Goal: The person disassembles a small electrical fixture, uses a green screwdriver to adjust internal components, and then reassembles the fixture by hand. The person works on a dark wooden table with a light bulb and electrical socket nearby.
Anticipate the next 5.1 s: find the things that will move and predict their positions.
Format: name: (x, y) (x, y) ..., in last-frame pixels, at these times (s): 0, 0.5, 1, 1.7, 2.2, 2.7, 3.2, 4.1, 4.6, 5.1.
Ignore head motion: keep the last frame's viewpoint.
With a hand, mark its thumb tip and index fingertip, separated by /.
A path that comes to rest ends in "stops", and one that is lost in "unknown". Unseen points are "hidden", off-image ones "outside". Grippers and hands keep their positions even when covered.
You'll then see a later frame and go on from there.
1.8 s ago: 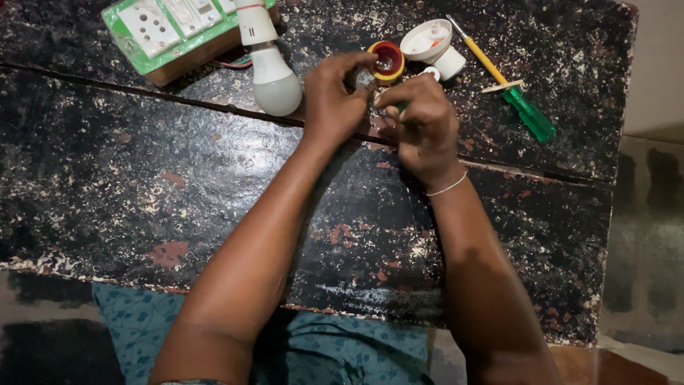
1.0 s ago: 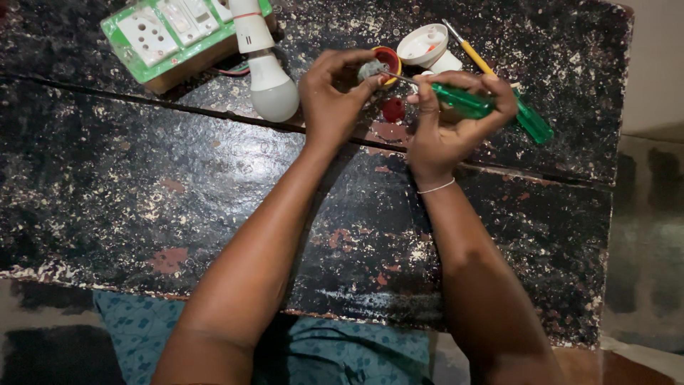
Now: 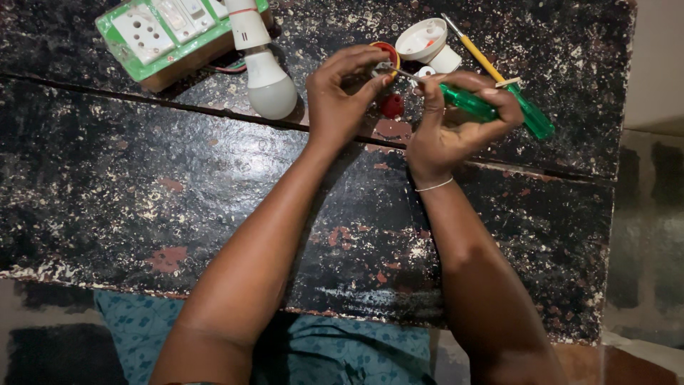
grey and brass bulb holder core: (379, 71) (379, 71) (378, 71) (373, 76) (374, 72) (375, 69) (374, 70) (373, 70) (373, 69) (361, 64)
green screwdriver with bare metal shaft: (446, 92) (444, 92) (442, 91) (442, 81) (431, 90) (444, 93) (441, 94) (433, 92) (435, 86) (432, 81)
left hand: (387, 79)/(384, 56) (387, 78)/(386, 56) (386, 77)/(383, 56) (375, 80)/(382, 62) (379, 78)/(382, 56) (381, 77)/(380, 59) (383, 75)/(377, 61) (383, 77)/(377, 63) (374, 74)/(374, 59) (367, 77)/(358, 22)
right hand: (429, 84)/(481, 90) (428, 84)/(478, 88) (425, 83)/(476, 85) (434, 75)/(464, 84) (413, 92)/(469, 83) (429, 88)/(488, 85) (428, 87)/(477, 93) (420, 89)/(468, 93) (422, 78)/(467, 78) (423, 76)/(465, 78)

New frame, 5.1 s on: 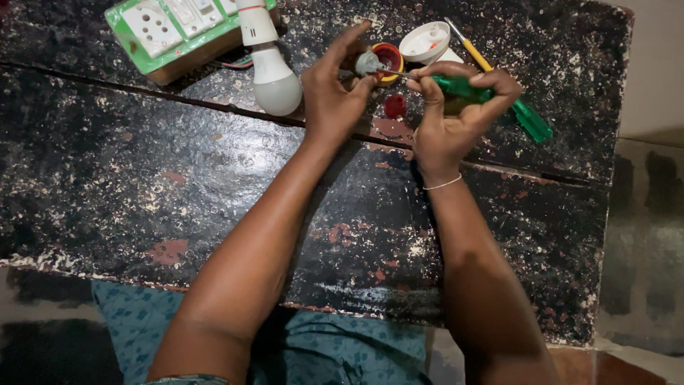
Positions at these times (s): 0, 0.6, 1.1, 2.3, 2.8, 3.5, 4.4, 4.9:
grey and brass bulb holder core: (367, 64) (370, 69) (366, 80) (365, 74) (367, 75) (367, 76) (364, 86) (372, 69)
green screwdriver with bare metal shaft: (437, 81) (431, 87) (427, 91) (437, 94) (428, 103) (424, 104) (425, 98) (445, 96)
left hand: (372, 77)/(365, 22) (374, 82)/(373, 29) (378, 96)/(377, 59) (392, 87)/(383, 36) (385, 84)/(383, 35) (381, 82)/(384, 42) (367, 90)/(381, 55) (371, 83)/(381, 36)
right hand: (428, 76)/(470, 79) (422, 85)/(464, 87) (417, 88)/(460, 88) (428, 89)/(471, 98) (416, 102)/(461, 109) (412, 101)/(454, 113) (412, 95)/(454, 97) (436, 88)/(482, 91)

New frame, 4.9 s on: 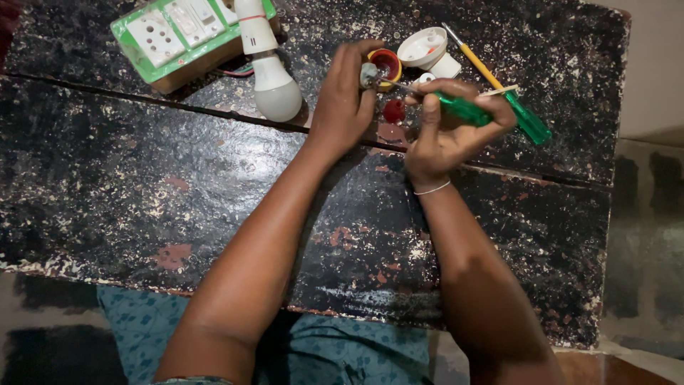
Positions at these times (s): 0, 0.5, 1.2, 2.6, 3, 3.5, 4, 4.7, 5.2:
grey and brass bulb holder core: (369, 75) (365, 78) (364, 80) (359, 86) (365, 74) (365, 69) stops
green screwdriver with bare metal shaft: (439, 99) (431, 100) (429, 100) (447, 98) (439, 98) (438, 96) (425, 95) (414, 95) (438, 96)
left hand: (368, 88)/(377, 42) (361, 93)/(368, 69) (364, 92)/(368, 70) (379, 85)/(369, 87) (370, 90)/(368, 27) (369, 81)/(374, 35) (387, 79)/(386, 44) (388, 81)/(383, 49) (390, 82)/(384, 53)
right hand: (431, 91)/(475, 94) (420, 95)/(465, 98) (417, 95)/(463, 97) (448, 89)/(489, 87) (448, 96)/(485, 90) (446, 97)/(479, 92) (422, 101)/(454, 100) (407, 104)/(432, 107) (440, 93)/(466, 94)

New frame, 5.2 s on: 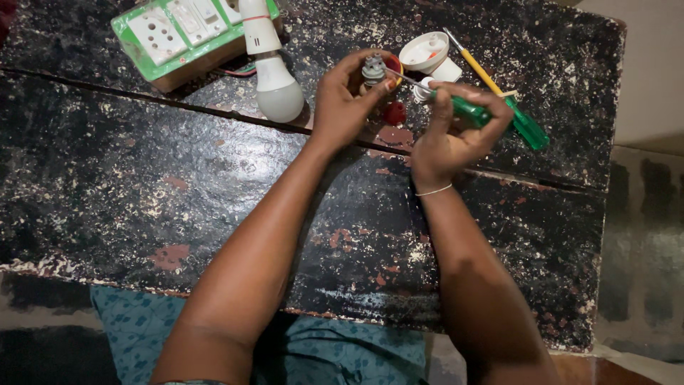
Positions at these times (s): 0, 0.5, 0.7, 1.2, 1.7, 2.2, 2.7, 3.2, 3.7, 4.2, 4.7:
grey and brass bulb holder core: (373, 71) (373, 70) (376, 71) (378, 83) (388, 77) (372, 67) (370, 92) (356, 89) stops
green screwdriver with bare metal shaft: (441, 97) (422, 99) (423, 99) (437, 91) (447, 88) (473, 93) (447, 103) (414, 114) (413, 118) (407, 125) (393, 122)
left hand: (392, 83)/(387, 54) (387, 84)/(384, 54) (390, 86)/(387, 54) (406, 98)/(389, 69) (401, 85)/(397, 61) (389, 73)/(375, 57) (363, 54)/(375, 68) (339, 50)/(364, 78) (344, 51)/(367, 78) (342, 51)/(365, 78) (344, 51)/(368, 83)
right hand: (444, 94)/(469, 96) (413, 104)/(445, 106) (413, 104)/(444, 108) (449, 77)/(469, 81) (465, 77)/(485, 74) (475, 79)/(506, 77) (446, 94)/(490, 93) (409, 116)/(447, 121) (407, 122)/(439, 128) (405, 134)/(435, 138) (387, 133)/(414, 132)

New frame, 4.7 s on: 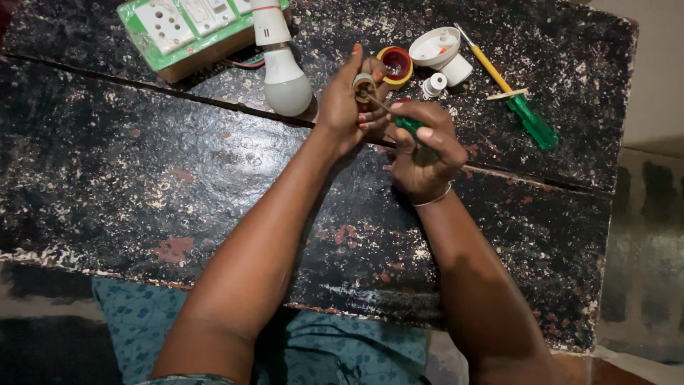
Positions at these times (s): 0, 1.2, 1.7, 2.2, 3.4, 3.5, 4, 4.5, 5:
green screwdriver with bare metal shaft: (403, 121) (420, 112) (414, 120) (433, 110) (410, 110) (410, 110) (385, 135) stops
left hand: (353, 45)/(377, 78) (368, 58)/(380, 86) (360, 51)/(371, 78) (355, 49)/(378, 72) (364, 57)/(381, 76) (363, 56)/(381, 75) (360, 52)/(379, 73) stops
right hand: (397, 131)/(425, 132) (431, 120)/(454, 111) (421, 133)/(448, 127) (441, 119)/(471, 119) (408, 116)/(433, 121) (407, 114)/(432, 118) (363, 136)/(376, 144) (365, 144)/(376, 155) (366, 138)/(379, 151)

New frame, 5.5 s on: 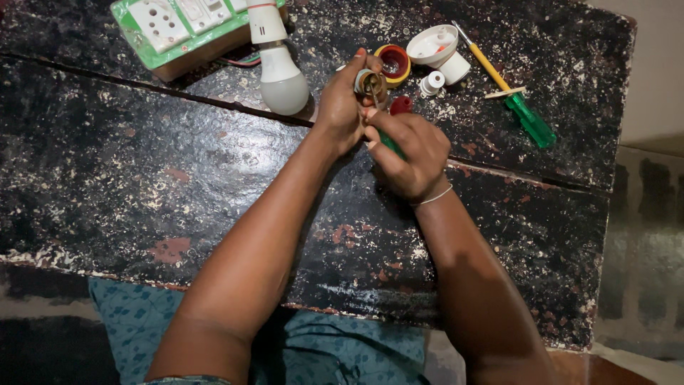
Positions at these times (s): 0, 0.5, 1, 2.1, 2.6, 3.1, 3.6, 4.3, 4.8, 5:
grey and brass bulb holder core: (368, 83) (370, 83) (373, 80) (365, 75) (369, 79) (371, 82) (378, 89) (377, 87) (383, 97) (383, 98)
green screwdriver with bare metal shaft: (383, 130) (391, 115) (415, 108) (411, 123) (408, 116) (407, 112) (429, 118) (417, 114) (428, 108) (431, 109)
left hand: (357, 51)/(374, 72) (355, 51)/(373, 72) (358, 47)/(376, 71) (357, 38)/(370, 66) (363, 49)/(375, 74) (366, 49)/(381, 72) (377, 57)/(382, 85) (371, 55)/(381, 84) (383, 64)/(388, 91) (385, 65)/(388, 93)
right hand: (364, 131)/(377, 141) (386, 110)/(404, 123) (405, 107)/(427, 116) (417, 139)/(440, 142) (409, 125)/(436, 129) (400, 118)/(430, 122) (440, 120)/(467, 119) (415, 122)/(442, 122) (435, 103)/(458, 97) (442, 104)/(463, 96)

